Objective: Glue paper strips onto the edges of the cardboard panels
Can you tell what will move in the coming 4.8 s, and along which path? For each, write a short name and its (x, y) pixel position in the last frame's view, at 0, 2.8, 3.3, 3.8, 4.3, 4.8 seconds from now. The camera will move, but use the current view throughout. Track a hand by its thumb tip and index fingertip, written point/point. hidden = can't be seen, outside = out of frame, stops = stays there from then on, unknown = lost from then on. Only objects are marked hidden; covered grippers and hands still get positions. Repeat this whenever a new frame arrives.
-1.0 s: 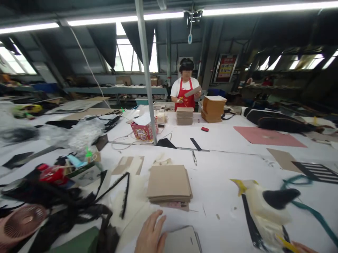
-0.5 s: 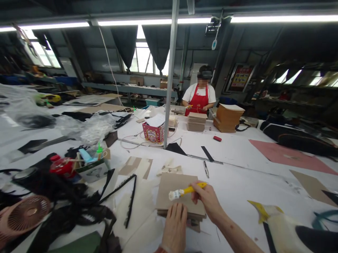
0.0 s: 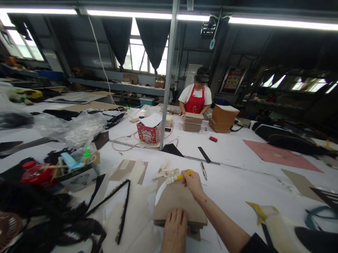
yellow glue brush: (180, 176) outside outside outside outside outside
brown cardboard panel: (180, 200) outside outside outside outside outside
right hand: (182, 173)/(181, 177) outside outside outside outside outside

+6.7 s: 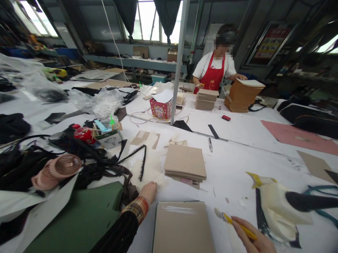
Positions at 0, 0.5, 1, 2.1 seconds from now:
yellow glue brush: hidden (239, 225) (204, 206) (219, 203)
white paper strip: (154, 179) (154, 178) (166, 207) (185, 212)
left hand: (159, 190)/(156, 188) (155, 187)/(153, 188) (153, 214)/(159, 207) (168, 207)/(162, 215)

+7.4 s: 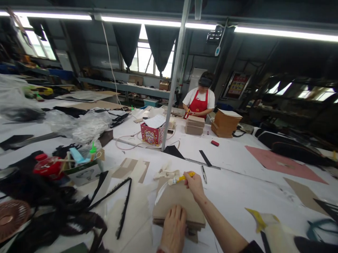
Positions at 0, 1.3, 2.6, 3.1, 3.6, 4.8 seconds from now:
brown cardboard panel: (180, 202) (182, 204) outside outside outside outside
left hand: (184, 223)/(185, 211) (177, 231)/(169, 227) unknown

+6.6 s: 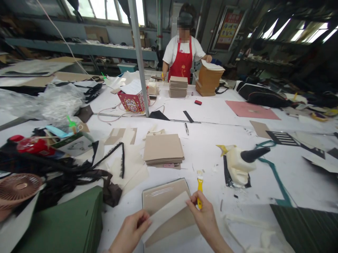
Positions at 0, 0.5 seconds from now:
yellow glue brush: (200, 188) (194, 178)
white paper strip: (166, 214) (165, 192)
left hand: (153, 218)/(148, 226) (149, 192)/(145, 202)
right hand: (189, 201)/(194, 205) (185, 186)/(187, 190)

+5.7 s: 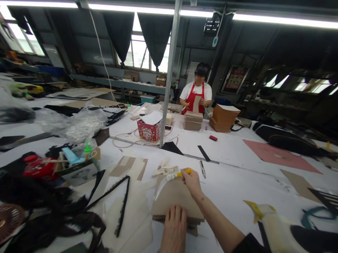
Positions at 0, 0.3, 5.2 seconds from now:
yellow glue brush: hidden (202, 181) outside
brown cardboard panel: (177, 198) (177, 198) outside
left hand: (185, 222)/(184, 210) (182, 214)/(184, 210) outside

